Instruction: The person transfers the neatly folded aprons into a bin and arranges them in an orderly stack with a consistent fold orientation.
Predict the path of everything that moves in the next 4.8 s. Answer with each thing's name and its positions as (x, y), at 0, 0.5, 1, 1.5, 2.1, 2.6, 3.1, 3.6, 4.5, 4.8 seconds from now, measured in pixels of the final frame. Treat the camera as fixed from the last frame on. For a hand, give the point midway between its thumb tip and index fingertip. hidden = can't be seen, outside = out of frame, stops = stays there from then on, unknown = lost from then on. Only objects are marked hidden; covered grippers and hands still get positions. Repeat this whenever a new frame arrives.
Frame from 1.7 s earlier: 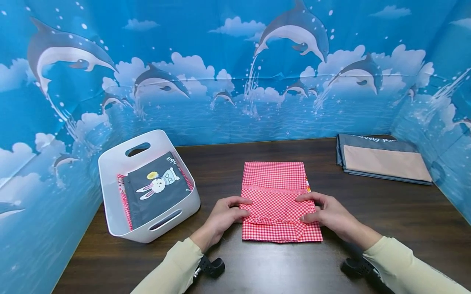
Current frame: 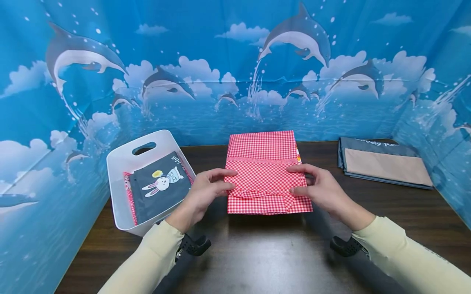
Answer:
red gingham folded apron: (266, 170) (260, 149) (236, 150) (202, 154) (169, 159) (156, 168) stops
left hand: (229, 178) (220, 157) (197, 159) (163, 164) (128, 167) (116, 174) (118, 176) stops
right hand: (282, 179) (280, 156) (255, 155) (221, 157) (187, 160) (173, 166) stops

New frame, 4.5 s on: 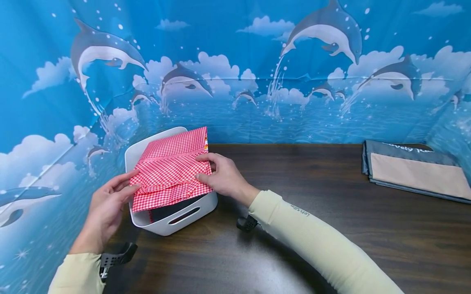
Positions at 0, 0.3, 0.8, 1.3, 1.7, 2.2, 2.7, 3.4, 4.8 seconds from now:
red gingham folded apron: (173, 168) (173, 169) (171, 170) (164, 170) (166, 167) (168, 170) (168, 170) (168, 170) (177, 181)
left hand: (135, 175) (135, 174) (131, 175) (126, 178) (129, 181) (132, 181) (131, 182) (131, 183) (120, 188)
right hand: (191, 168) (190, 167) (190, 167) (187, 164) (188, 160) (189, 162) (189, 162) (190, 161) (197, 161)

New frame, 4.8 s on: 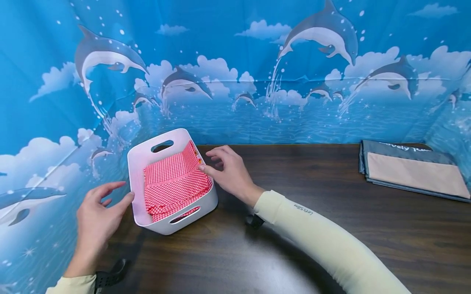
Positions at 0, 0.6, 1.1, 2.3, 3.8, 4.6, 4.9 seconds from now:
gray and beige folded apron: (413, 170) (413, 170) (413, 170) (408, 168) (339, 192) (317, 202) (310, 203)
left hand: (122, 188) (175, 188) (228, 190) (278, 191) (309, 198) (302, 205) (296, 214)
right hand: (197, 161) (245, 160) (311, 157) (379, 180) (330, 211) (323, 204) (315, 201)

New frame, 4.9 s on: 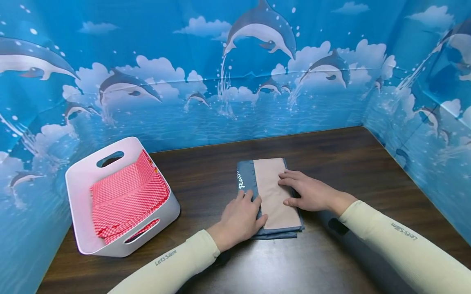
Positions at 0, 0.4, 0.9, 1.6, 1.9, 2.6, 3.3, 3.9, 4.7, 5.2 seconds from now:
gray and beige folded apron: (268, 196) (265, 198) (266, 199) (260, 200) (260, 198) (261, 202) (261, 204) (260, 202) (255, 199) (255, 200)
left hand: (258, 208) (256, 211) (235, 197) (234, 196) (233, 193) (237, 201) (235, 204) (234, 205) (230, 201) (231, 205)
right hand: (275, 193) (273, 193) (283, 187) (272, 199) (272, 192) (275, 189) (268, 201) (265, 199) (264, 202) (264, 203)

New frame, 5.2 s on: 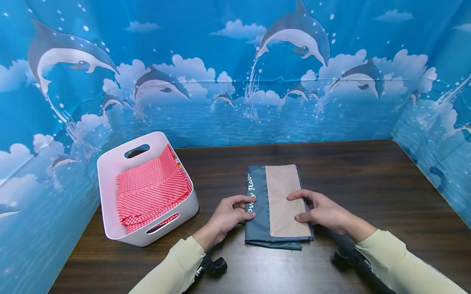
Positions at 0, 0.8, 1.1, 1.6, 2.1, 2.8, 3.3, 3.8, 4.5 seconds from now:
gray and beige folded apron: (278, 204) (278, 202) (275, 180) (268, 153) (240, 159) (188, 162) (161, 173) (147, 180) (143, 180)
left hand: (251, 208) (250, 205) (245, 184) (233, 157) (208, 166) (156, 170) (133, 178) (118, 184) (109, 186)
right hand: (285, 209) (285, 205) (285, 184) (282, 157) (255, 162) (202, 160) (177, 168) (166, 177) (159, 177)

